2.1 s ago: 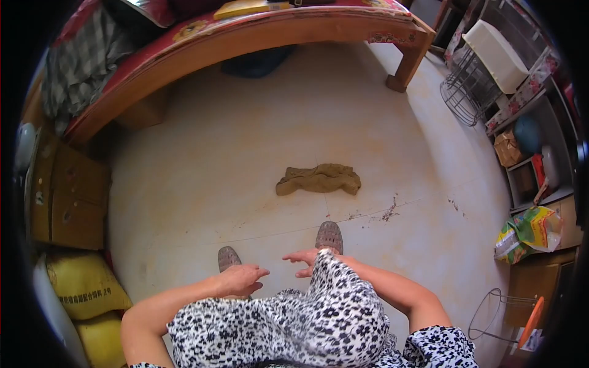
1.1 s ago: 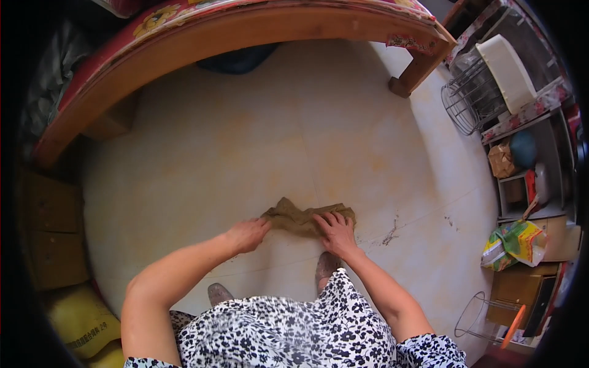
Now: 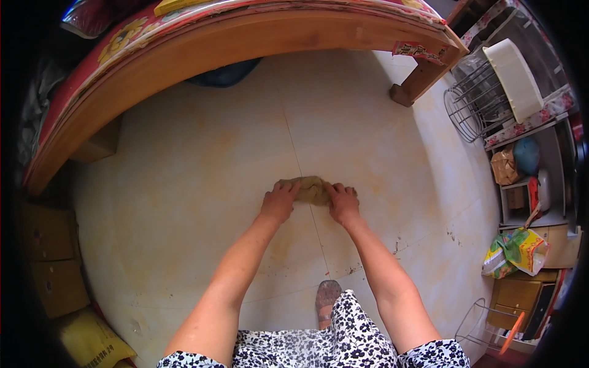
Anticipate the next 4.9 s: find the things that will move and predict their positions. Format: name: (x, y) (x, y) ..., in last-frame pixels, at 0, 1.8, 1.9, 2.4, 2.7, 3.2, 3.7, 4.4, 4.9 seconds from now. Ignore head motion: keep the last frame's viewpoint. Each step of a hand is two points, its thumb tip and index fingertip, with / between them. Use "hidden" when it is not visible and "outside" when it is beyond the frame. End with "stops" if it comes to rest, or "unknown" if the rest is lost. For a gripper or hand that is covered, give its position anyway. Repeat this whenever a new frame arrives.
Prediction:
olive-brown cleaning rag: (311, 190) (258, 277) (253, 274) (239, 236) (249, 268) (238, 263) (241, 265) (293, 229) (297, 265)
left hand: (288, 205)/(297, 184) (236, 280)/(242, 270) (234, 276)/(239, 265) (218, 247)/(227, 234) (233, 279)/(239, 267) (217, 262)/(226, 252) (225, 277)/(230, 264) (266, 242)/(275, 231) (274, 274)/(283, 266)
right hand: (337, 201)/(328, 186) (282, 274)/(271, 264) (281, 271)/(270, 261) (270, 234)/(253, 223) (276, 261)/(260, 256) (270, 259)/(256, 250) (271, 257)/(256, 253) (322, 233)/(306, 223) (320, 267)/(306, 256)

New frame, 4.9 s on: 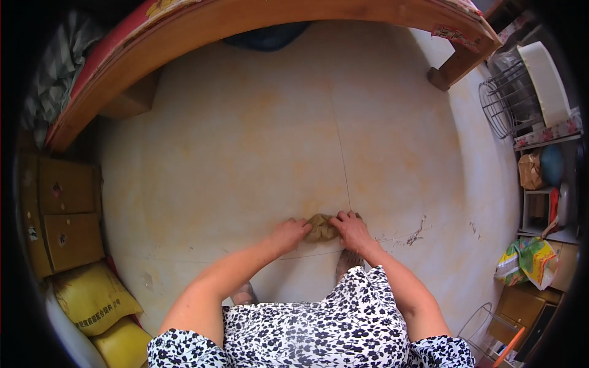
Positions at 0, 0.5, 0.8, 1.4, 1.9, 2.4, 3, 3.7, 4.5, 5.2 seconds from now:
olive-brown cleaning rag: (321, 227) (319, 173) (342, 160) (342, 230) (323, 197) (294, 213) (276, 224) (253, 190) (238, 239) (218, 215)
left hand: (297, 235)/(307, 228) (306, 202)/(304, 182) (324, 190)/(327, 169) (311, 230)/(326, 225) (291, 201)/(306, 193) (264, 215)/(280, 208) (252, 228)/(265, 222) (234, 203)/(246, 192) (224, 242)/(232, 234) (207, 225)/(212, 212)
right hand: (343, 234)/(331, 222) (326, 173)/(318, 163) (351, 161)/(346, 149) (360, 231)/(353, 218) (348, 206)/(337, 191) (320, 221)/(312, 206) (300, 228)/(288, 218) (288, 195)/(272, 183) (269, 241)/(255, 232) (250, 218)/(236, 211)

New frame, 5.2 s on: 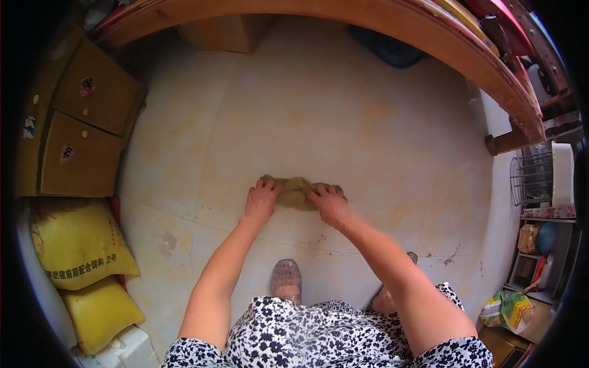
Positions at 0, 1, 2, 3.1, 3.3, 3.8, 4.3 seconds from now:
olive-brown cleaning rag: (297, 192) (319, 212) (318, 192) (318, 192) (318, 192) (321, 187) (316, 188)
left hand: (269, 198)/(281, 187) (294, 215)/(309, 205) (291, 246)/(290, 240) (257, 301)/(267, 290) (258, 264)/(265, 254) (275, 196)/(282, 179) (287, 196)/(304, 184)
right hand: (323, 206)/(309, 195) (338, 221)/(330, 214) (375, 283)/(376, 279) (286, 283)/(273, 272) (301, 251)/(288, 237) (350, 201)/(346, 180) (339, 205)/(333, 186)

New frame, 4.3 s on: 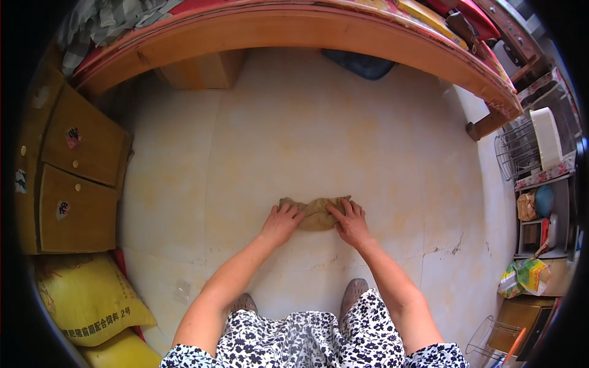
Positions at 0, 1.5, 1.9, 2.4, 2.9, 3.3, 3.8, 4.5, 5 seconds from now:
olive-brown cleaning rag: (317, 213) (290, 231) (269, 259) (254, 214) (235, 259) (227, 219) (212, 251) (195, 232) (206, 278)
left hand: (289, 226)/(303, 211) (259, 237)/(274, 226) (242, 258)/(258, 248) (236, 225)/(247, 213) (222, 266)/(231, 255) (212, 222)/(222, 212) (199, 260)/(205, 247) (186, 240)/(194, 228) (198, 280)/(202, 271)
right hand: (341, 224)/(332, 208) (320, 246)/(309, 232) (305, 262)/(294, 253) (286, 223)/(276, 213) (268, 259)/(256, 250) (264, 225)/(253, 213) (248, 258)/(236, 246) (236, 239)/(220, 228) (243, 275)/(231, 269)

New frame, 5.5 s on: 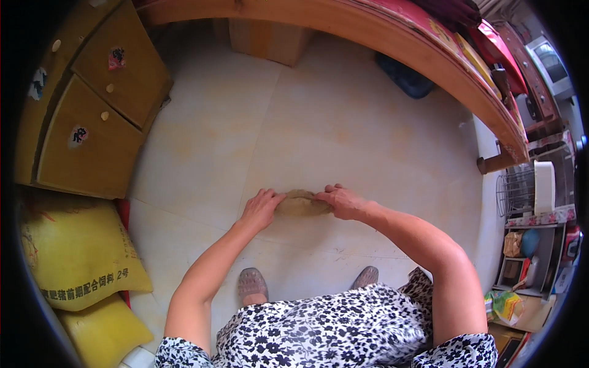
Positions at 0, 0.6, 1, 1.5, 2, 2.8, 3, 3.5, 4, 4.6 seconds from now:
olive-brown cleaning rag: (302, 203) (307, 223) (302, 243) (303, 240) (295, 238) (286, 211) (276, 220) (239, 255) (222, 206) (210, 252)
left hand: (271, 207)/(285, 195) (280, 223)/(293, 216) (278, 247)/(288, 236) (299, 306)/(301, 297) (285, 269)/(291, 255) (260, 210)/(272, 205) (254, 220)/(264, 213) (214, 246)/(224, 242) (197, 212)/(208, 199) (185, 253)/(195, 242)
right hand: (334, 210)/(317, 200) (336, 234)/(323, 222) (326, 258)/(317, 244) (348, 246)/(345, 243) (330, 254)/(321, 235) (315, 224)/(301, 213) (299, 234)/(287, 217) (260, 264)/(250, 250) (252, 223)/(237, 209) (238, 260)/(224, 250)

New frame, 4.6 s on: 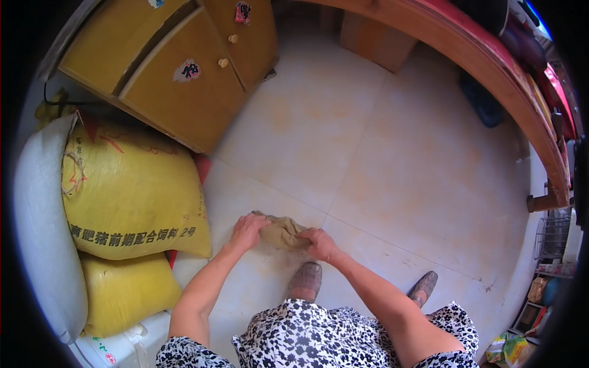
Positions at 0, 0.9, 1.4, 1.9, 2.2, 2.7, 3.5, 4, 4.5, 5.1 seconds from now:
olive-brown cleaning rag: (283, 232) (275, 227) (290, 176) (249, 201) (253, 221) (280, 235) (311, 208) (303, 227) (316, 215) (329, 202)
left hand: (255, 228)/(268, 219) (248, 225)/(259, 215) (262, 175)/(274, 161) (228, 213)/(224, 193) (231, 233)/(227, 218) (255, 241)/(261, 232) (284, 219)/(294, 207) (272, 227)/(285, 220) (290, 225)/(300, 210) (295, 200)/(310, 192)
right hand: (311, 244)/(298, 232) (305, 243)/(292, 229) (313, 213)/(305, 191) (278, 226)/(263, 211) (281, 238)/(269, 228) (310, 236)/(305, 232) (337, 217)/(329, 208) (333, 230)/(322, 222) (343, 226)/(334, 216) (357, 216)/(346, 205)

